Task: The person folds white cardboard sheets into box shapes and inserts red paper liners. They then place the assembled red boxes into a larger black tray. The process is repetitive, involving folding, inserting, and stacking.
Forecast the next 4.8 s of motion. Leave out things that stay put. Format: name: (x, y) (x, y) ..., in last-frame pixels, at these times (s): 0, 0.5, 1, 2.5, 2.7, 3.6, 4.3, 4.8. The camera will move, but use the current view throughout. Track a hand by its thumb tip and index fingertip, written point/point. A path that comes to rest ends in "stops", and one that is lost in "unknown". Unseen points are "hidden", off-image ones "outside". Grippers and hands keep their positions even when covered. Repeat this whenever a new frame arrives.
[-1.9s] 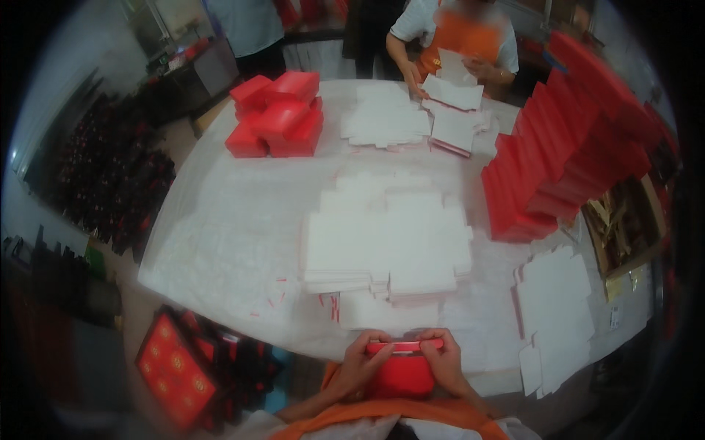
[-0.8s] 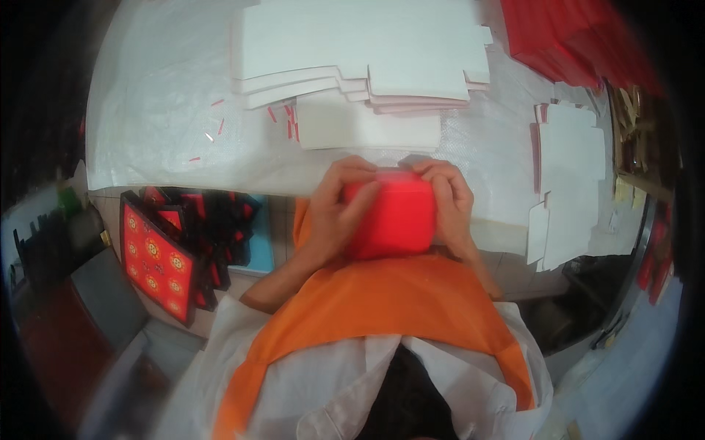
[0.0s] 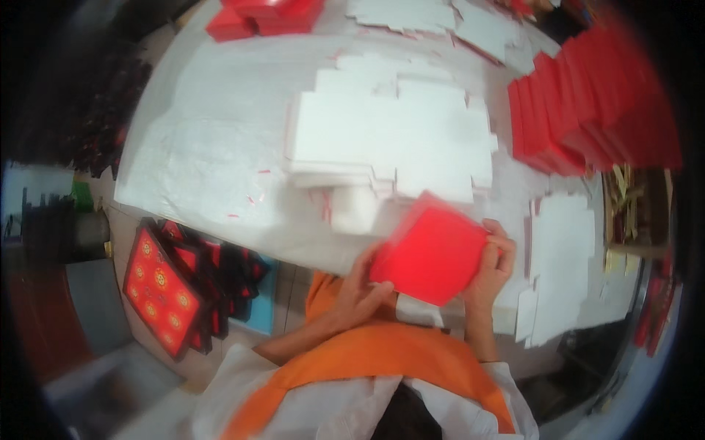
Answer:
red cardboard box: (432, 251) (371, 149) (411, 168) (399, 137) (441, 187) (538, 231) stops
red and white foldable cardboard box: (394, 126) (394, 126) (394, 126) (394, 126) (394, 126) (398, 143) (411, 129) (420, 223)
left hand: (391, 288)/(377, 242) (321, 167)/(306, 144) (370, 182)/(355, 159) (363, 149)/(357, 137) (406, 216)/(387, 175) (300, 148)/(286, 125) (289, 105)/(287, 91) (345, 230)/(351, 163)
right hand: (483, 244)/(486, 240) (442, 174)/(454, 132) (469, 185)/(488, 152) (485, 118)/(496, 99) (477, 196)/(508, 166) (476, 173)/(493, 154) (496, 172)/(512, 154) (503, 197)/(505, 182)

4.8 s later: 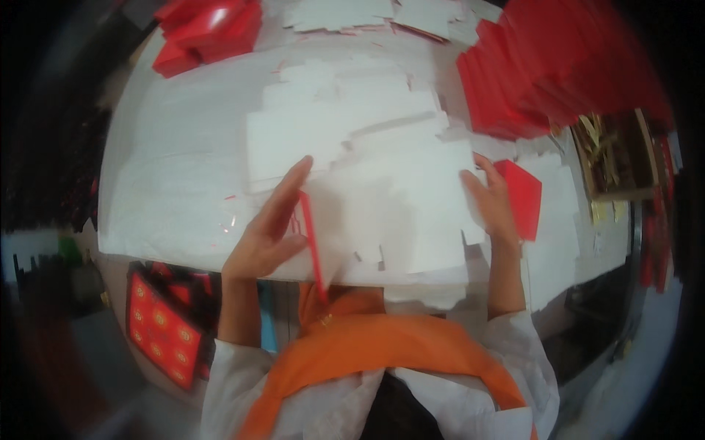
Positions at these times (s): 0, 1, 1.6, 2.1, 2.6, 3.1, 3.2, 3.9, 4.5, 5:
red and white foldable cardboard box: (391, 214) (384, 243) (377, 246) (378, 249) (378, 254) (377, 243) (377, 242) (377, 243) (379, 275) (380, 280)
left hand: (310, 238)/(303, 172) (366, 232)/(353, 228) (368, 237)/(366, 232) (369, 240)/(368, 235) (370, 244)/(371, 237) (368, 233)/(368, 225) (366, 230)/(366, 223) (351, 231)/(333, 201) (353, 252)/(339, 241) (355, 251)/(356, 244)
right hand: (467, 172)/(467, 157) (412, 222)/(397, 212) (404, 227)/(388, 214) (406, 239)/(391, 217) (403, 245)/(388, 222) (411, 241)/(394, 220) (412, 240)/(395, 220) (409, 242)/(418, 203) (415, 247)/(419, 233) (412, 244)/(407, 241)

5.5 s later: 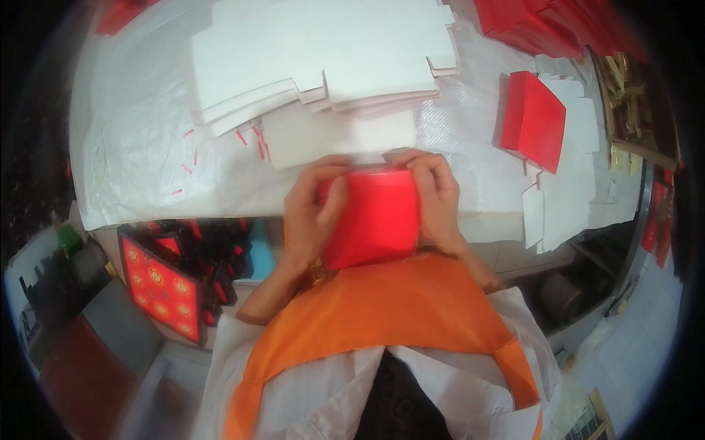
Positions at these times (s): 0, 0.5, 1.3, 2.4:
red and white foldable cardboard box: (371, 217) (371, 219) (361, 118) (337, 188)
black tray with brown base: hidden hidden (87, 155) (96, 173)
left hand: (340, 181)/(341, 172) (332, 183)/(328, 192) (324, 115)/(306, 110) (127, 268)/(125, 277)
right hand: (414, 167)/(407, 167) (410, 178)/(402, 182) (522, 122)/(517, 97) (173, 147)/(174, 92)

